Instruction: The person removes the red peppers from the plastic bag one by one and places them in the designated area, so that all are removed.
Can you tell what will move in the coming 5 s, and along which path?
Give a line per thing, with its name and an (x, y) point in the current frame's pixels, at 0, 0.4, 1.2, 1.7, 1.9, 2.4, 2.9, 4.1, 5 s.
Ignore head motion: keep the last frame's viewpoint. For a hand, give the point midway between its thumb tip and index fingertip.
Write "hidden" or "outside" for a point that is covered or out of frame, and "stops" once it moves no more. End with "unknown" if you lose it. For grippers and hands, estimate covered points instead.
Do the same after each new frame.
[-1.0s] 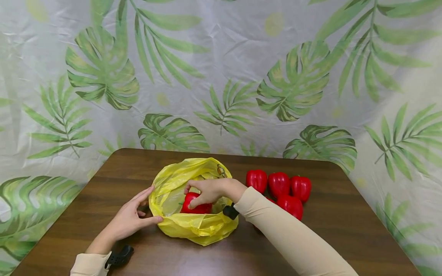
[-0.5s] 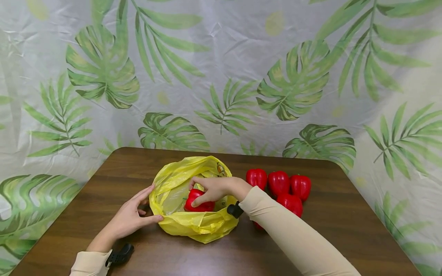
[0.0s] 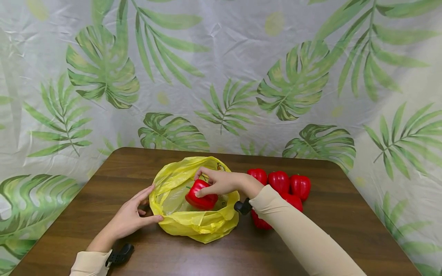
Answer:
red bell pepper: (202, 195) (210, 184) (238, 178) (258, 182) (270, 183) (284, 188) (296, 194) (318, 207) (316, 215)
right hand: (200, 187) (211, 175) (241, 169) (263, 173) (272, 175) (290, 177) (302, 183) (327, 195) (322, 202)

